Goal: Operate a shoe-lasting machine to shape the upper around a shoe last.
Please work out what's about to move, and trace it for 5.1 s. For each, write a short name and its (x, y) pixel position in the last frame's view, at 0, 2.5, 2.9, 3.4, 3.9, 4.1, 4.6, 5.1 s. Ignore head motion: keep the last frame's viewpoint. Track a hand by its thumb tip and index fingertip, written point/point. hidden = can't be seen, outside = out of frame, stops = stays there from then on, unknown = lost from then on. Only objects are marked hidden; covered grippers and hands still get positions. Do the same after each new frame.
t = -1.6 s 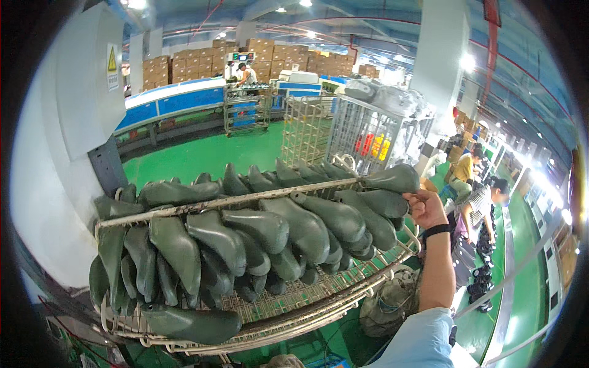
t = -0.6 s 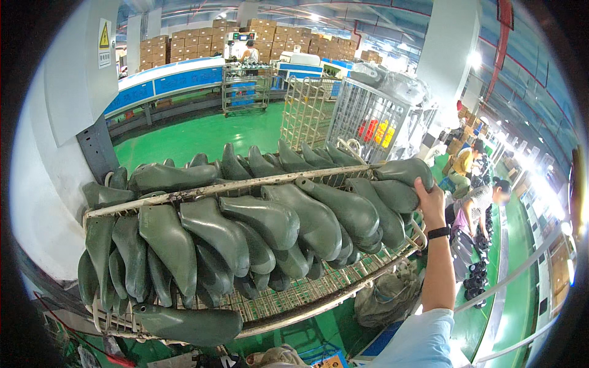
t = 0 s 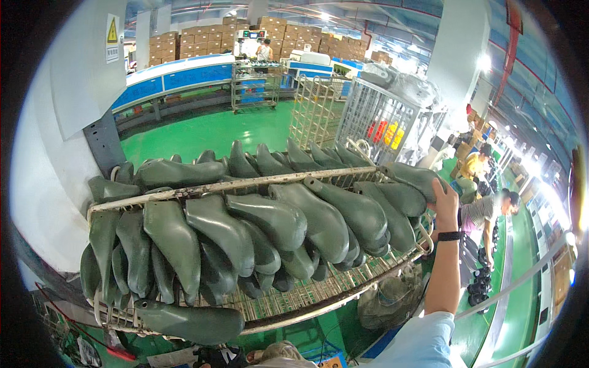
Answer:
left hand: (202, 364)/(205, 361) outside outside unknown
right hand: (437, 179)/(436, 178) (202, 317)/(198, 295) outside unknown

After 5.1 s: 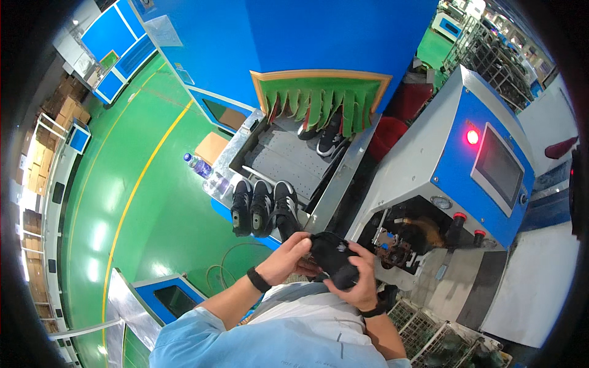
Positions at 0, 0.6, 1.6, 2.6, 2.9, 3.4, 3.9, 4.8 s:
black sneaker with white stripes: (285, 208) (285, 208) (256, 272) hidden hidden hidden hidden hidden
black sneaker with white stripes: (333, 259) (309, 213) (275, 280) hidden hidden hidden hidden hidden
black sneaker with white stripes: (329, 137) (329, 137) (329, 137) (329, 137) (329, 137) (327, 136) (331, 157) (306, 234)
dark green shoe last: hidden hidden hidden hidden hidden hidden (323, 159) (322, 233)
left hand: (307, 241)/(312, 236) (305, 246)/(298, 240) (274, 298)/(264, 291) (233, 237)/(229, 228) (318, 181)/(320, 171) (329, 143)/(329, 134) (302, 173)/(302, 166) (302, 244)/(306, 241)
right hand: (328, 279)/(349, 256) (330, 268)/(338, 250) (355, 286)/(357, 273) (427, 208)/(434, 192) (431, 183)/(453, 163) (428, 192)/(454, 180) (426, 188)/(453, 176) (365, 314)/(369, 307)

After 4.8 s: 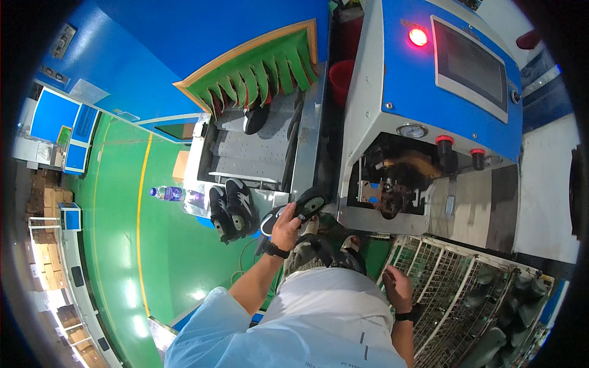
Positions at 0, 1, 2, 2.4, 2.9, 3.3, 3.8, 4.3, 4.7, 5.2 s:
black sneaker with white stripes: (296, 212) (304, 201) (301, 198) (301, 200) (298, 197) (281, 220) (347, 226) (388, 210) (388, 248) (433, 231)
dark green shoe last: hidden hidden hidden (463, 306) (393, 283) (388, 275) hidden hidden hidden hidden
dark green shoe last: (312, 205) (306, 193) (301, 192) (301, 193) (295, 190) hidden hidden hidden (368, 223) hidden
left hand: (296, 223)/(298, 219) (299, 213)/(292, 192) (300, 208)/(290, 194) (299, 211)/(287, 195) (294, 211)/(284, 194) (281, 238)/(277, 217) (333, 250)/(337, 208) (355, 228)/(351, 207) (356, 255)/(354, 252) (363, 243)/(360, 246)
right hand: (386, 275)/(389, 265) (456, 293)/(466, 296) (487, 272)/(476, 282) (458, 321)/(452, 321) (399, 304)/(390, 300) (385, 282)/(377, 284) (389, 274)/(394, 254) (371, 251)/(440, 213) (399, 256)/(404, 230) (436, 223)/(454, 196)

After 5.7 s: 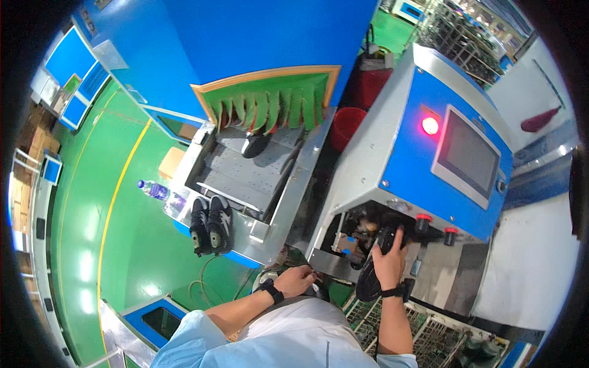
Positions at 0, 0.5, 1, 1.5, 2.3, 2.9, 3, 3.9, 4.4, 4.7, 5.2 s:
black sneaker with white stripes: (379, 260) (382, 259) (329, 322) (324, 292) (264, 271) (240, 220) (240, 228) stops
black sneaker with white stripes: (256, 144) (256, 144) (256, 144) (256, 144) (256, 144) (256, 144) (256, 144) (260, 150) (322, 281) (348, 316) (390, 294)
dark green shoe last: hidden hidden (368, 267) (393, 298) hidden hidden hidden hidden hidden hidden hidden
dark green shoe last: hidden hidden hidden hidden hidden hidden hidden hidden (294, 259) (322, 284) hidden
left hand: (315, 274)/(311, 277) (323, 269)/(319, 271) (334, 291)/(329, 310) (318, 286)/(316, 282) (223, 262)/(229, 250) (238, 237)/(231, 243) (233, 218)/(227, 223) (252, 179)/(256, 190) (301, 293)/(303, 253) (323, 309)/(318, 299) (334, 293)/(330, 297)
right hand: (377, 246)/(404, 227) (372, 256)/(404, 244) (345, 320)/(372, 304) (378, 317)/(402, 306) (430, 321)/(429, 320) (420, 221)/(437, 196) (395, 182)/(421, 153) (383, 186)/(414, 163) (334, 276)/(339, 237) (358, 301)/(343, 288) (391, 288)/(413, 264)

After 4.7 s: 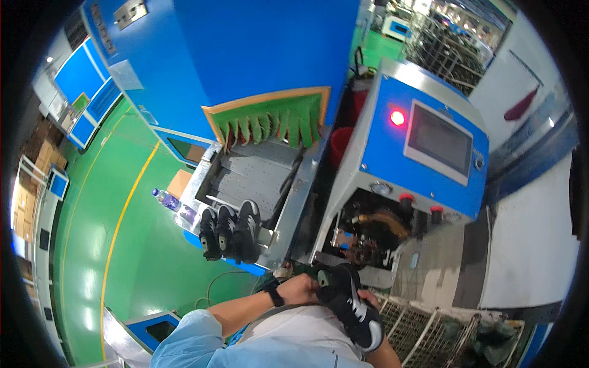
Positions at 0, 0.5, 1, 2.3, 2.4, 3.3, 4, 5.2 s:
black sneaker with white stripes: (247, 231) (247, 231) (247, 231) (247, 231) (247, 231) (247, 231) (240, 246) hidden
black sneaker with white stripes: (351, 306) (390, 285) (380, 258) (319, 304) (311, 293) (280, 285) (260, 247) hidden
dark green shoe last: (324, 278) hidden hidden (364, 262) (364, 261) hidden hidden hidden
left hand: (326, 302)/(321, 294) (336, 287)/(332, 293) (338, 263)/(338, 267) (325, 291)/(326, 301) (313, 279)/(317, 283) (251, 282)/(250, 275) (248, 277)/(241, 274) (250, 229)/(247, 223)
right hand: (359, 291)/(344, 281) (390, 279)/(410, 257) (378, 245)/(395, 222) (351, 280)/(356, 270) (359, 272)/(363, 262) (424, 340)/(435, 348) (364, 271)/(372, 259) (368, 164)/(383, 137)

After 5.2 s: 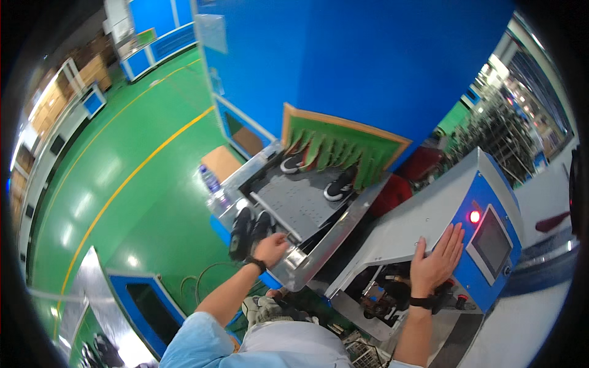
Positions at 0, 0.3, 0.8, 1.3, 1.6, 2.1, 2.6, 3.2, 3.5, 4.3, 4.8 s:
black sneaker with white stripes: (341, 185) (341, 185) (345, 176) (369, 245) (405, 314) (383, 356) (410, 335) (398, 311) (408, 309) (333, 345) (349, 339)
dark green shoe last: hidden hidden hidden (331, 239) (375, 286) (364, 334) hidden hidden hidden (376, 316) outside
left hand: (285, 245)/(282, 237) (327, 213)/(322, 199) (340, 193)/(329, 182) (336, 272)/(345, 240) (370, 328)/(372, 300) (363, 346)/(354, 343) (354, 321)/(341, 323) (341, 307)/(334, 307) (352, 307)/(343, 308) (330, 325)/(325, 331) (336, 309)/(335, 307)
right hand: (433, 241)/(457, 225) (432, 251)/(452, 235) (426, 258)/(448, 243) (400, 282)/(440, 262) (382, 334)/(426, 300) (380, 353)/(393, 332) (406, 326)/(426, 313) (394, 304)/(422, 292) (391, 303)/(420, 299) (365, 327)/(374, 320) outside

